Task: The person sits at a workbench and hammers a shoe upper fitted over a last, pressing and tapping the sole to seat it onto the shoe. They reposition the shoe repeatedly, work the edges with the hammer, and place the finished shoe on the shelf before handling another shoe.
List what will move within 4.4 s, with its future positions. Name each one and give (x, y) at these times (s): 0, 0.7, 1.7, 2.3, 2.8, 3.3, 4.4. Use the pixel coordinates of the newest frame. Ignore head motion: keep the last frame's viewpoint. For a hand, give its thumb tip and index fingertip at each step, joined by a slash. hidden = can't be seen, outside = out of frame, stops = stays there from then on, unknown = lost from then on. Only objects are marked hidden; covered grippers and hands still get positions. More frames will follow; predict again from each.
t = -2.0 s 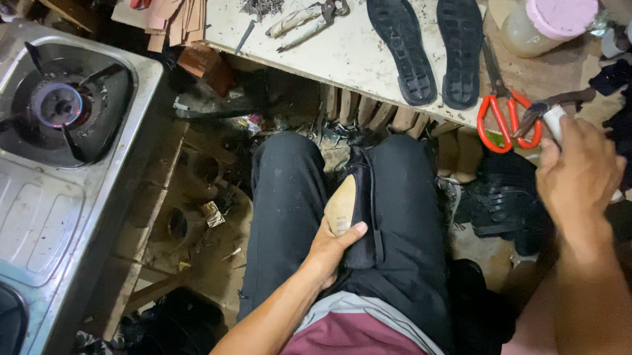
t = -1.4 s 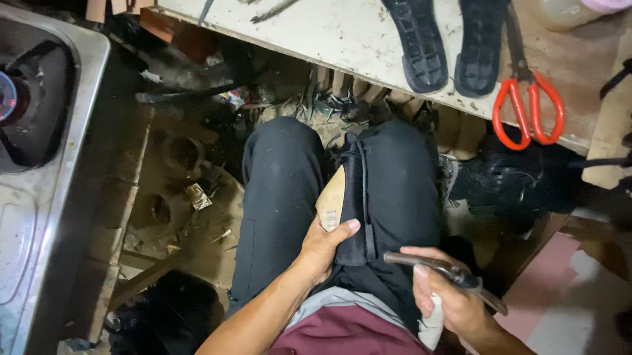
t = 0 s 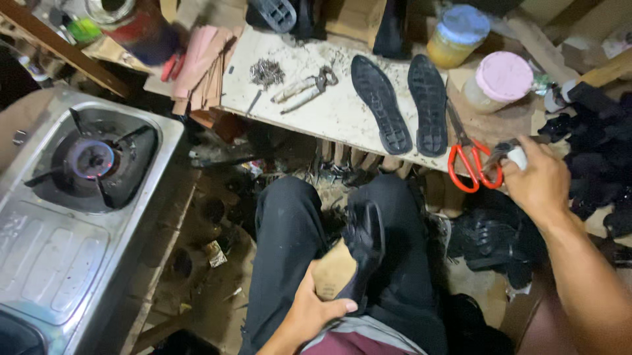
black shoe on wooden last: (353, 256) (365, 289) (354, 145) outside outside stops
black shoe on wooden last: (392, 28) (392, 28) (392, 28) (392, 28) outside (399, 54) (332, 230)
black rubber sole: (276, 14) (276, 14) (276, 14) (276, 14) (276, 14) (276, 14) outside
hammer with white wrapped handle: (516, 158) (523, 173) stops
left hand: (353, 307)/(337, 263) (334, 307)/(322, 288) (295, 222)/(283, 195) (292, 206)/(290, 200) (293, 208)/(292, 202) (303, 203)/(301, 199) (325, 215)/(326, 195)
right hand: (504, 159)/(520, 134) (430, 325)/(413, 269) (351, 181)/(370, 136) outside outside (394, 62)/(421, 9) (275, 42)/(265, 4)

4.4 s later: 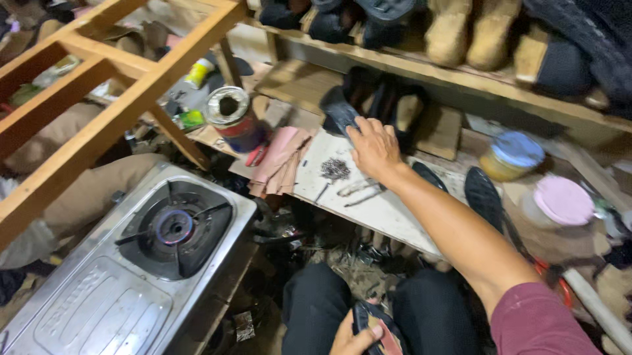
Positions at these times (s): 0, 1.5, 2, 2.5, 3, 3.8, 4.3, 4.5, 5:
black shoe on wooden last: (377, 331) outside (207, 169) (124, 255) (298, 325) outside outside outside outside
black rubber sole: (342, 112) (438, 324) (433, 328) (436, 329) outside outside outside outside outside
left hand: (379, 321)/(377, 294) outside (206, 186)/(190, 180) (136, 249)/(106, 249) (297, 345)/(303, 311) outside/(369, 328) outside/(382, 343) (360, 353)/(385, 341) outside
right hand: (348, 153)/(344, 125) (445, 340)/(460, 310) (440, 342)/(450, 312) (444, 342)/(453, 317) outside outside outside outside outside

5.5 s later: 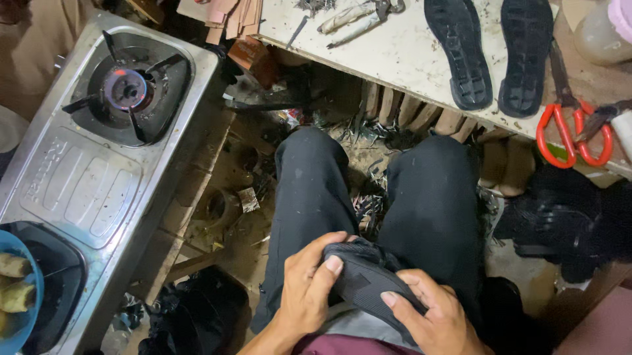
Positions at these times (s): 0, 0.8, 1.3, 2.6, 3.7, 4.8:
black shoe on wooden last: (367, 256) (361, 264) (362, 271) (385, 213) (389, 200) (389, 241)
black rubber sole: (370, 286) (356, 292) (354, 296) (393, 249) (389, 233) (388, 271)
left hand: (335, 262)/(345, 232) (331, 280)/(331, 258) (318, 279)/(321, 259) (372, 282)/(360, 241) (383, 209)/(370, 198) (396, 244)/(391, 213)
right hand: (389, 298)/(391, 284) (370, 297)/(376, 289) (381, 310)/(383, 299) (422, 229)/(423, 206) (406, 229)/(414, 213) (403, 261)/(413, 243)

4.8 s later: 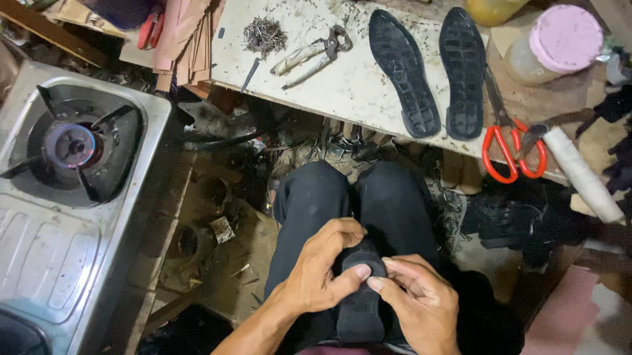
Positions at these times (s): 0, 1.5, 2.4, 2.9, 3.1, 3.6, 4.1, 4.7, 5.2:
black shoe on wooden last: (359, 266) (317, 318) (329, 318) (347, 319) (367, 315) (361, 330) (367, 338) (366, 324) (348, 317)
black rubber sole: (361, 296) (314, 342) (329, 342) (347, 338) (372, 330) (372, 346) outside (375, 335) (342, 339)
left hand: (365, 271)/(357, 241) (298, 348)/(292, 322) (311, 348)/(294, 332) outside/(328, 308) (372, 340)/(365, 288) outside/(367, 305) outside/(364, 323) outside/(354, 301) outside/(317, 320)
right hand: (375, 281)/(383, 263) (337, 345)/(340, 340) (360, 335)/(370, 323) (366, 336)/(367, 298) (385, 331)/(386, 301) (377, 345)/(394, 328) outside/(385, 324) (406, 337)/(395, 286) (375, 337)/(368, 297)

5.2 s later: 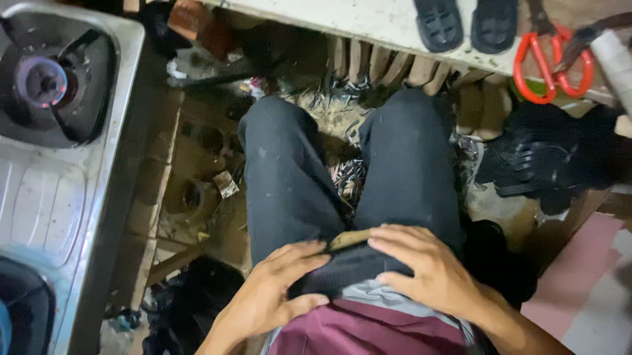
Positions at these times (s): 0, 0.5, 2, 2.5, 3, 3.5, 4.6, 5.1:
black shoe on wooden last: (354, 258) (356, 255) (366, 276) (369, 233) (347, 238) (314, 237) (359, 234) (361, 219)
black rubber sole: (348, 279) (353, 278) (368, 303) (365, 256) (339, 260) (327, 243) (387, 234) (385, 217)
hammer with white wrapped handle: (612, 61) (612, 61) (612, 61) (612, 61) (612, 61) outside (434, 218) (432, 167)
left hand: (320, 306)/(320, 261) (342, 285)/(342, 256) (343, 319)/(340, 281) (312, 260)/(299, 214) (330, 258)/(324, 219) (299, 169)/(320, 166) (370, 154)/(367, 159) (398, 184)/(368, 163)
right hand: (383, 278)/(375, 238) (375, 279)/(379, 263) (394, 311)/(387, 261) (425, 266)/(423, 226) (358, 265)/(360, 223) (593, 59)/(622, 38) (411, 218)/(407, 207) (411, 182)/(403, 182)

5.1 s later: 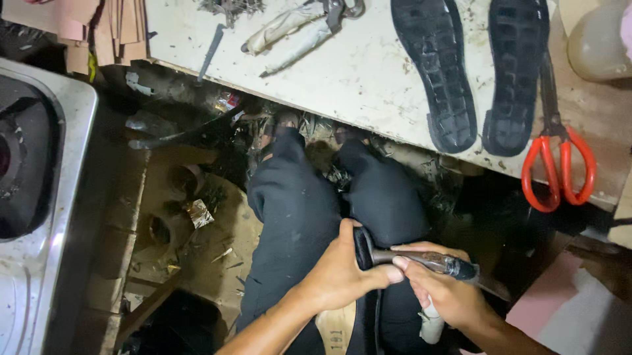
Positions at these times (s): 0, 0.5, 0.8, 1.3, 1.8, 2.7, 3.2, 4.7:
black shoe on wooden last: (354, 306) (351, 313) outside outside (364, 306) (344, 270) (345, 262) (363, 267)
black rubber sole: (378, 306) (376, 311) outside outside (390, 303) (370, 267) (372, 258) (388, 272)
hammer with white wrapped handle: (434, 286) (427, 274) (481, 354) outside outside (434, 351) (422, 310) (438, 281)
left hand: (393, 275)/(360, 234) (390, 289)/(367, 233) outside/(414, 323) outside (360, 321)/(381, 305) (340, 292)/(335, 252) (340, 286)/(338, 251) (375, 269)/(363, 242)
right hand: (404, 261)/(394, 255) (412, 245)/(394, 233) (461, 352)/(450, 319) outside/(466, 323) outside (401, 332)/(402, 316) (395, 283)/(393, 268) (426, 252)/(408, 248)

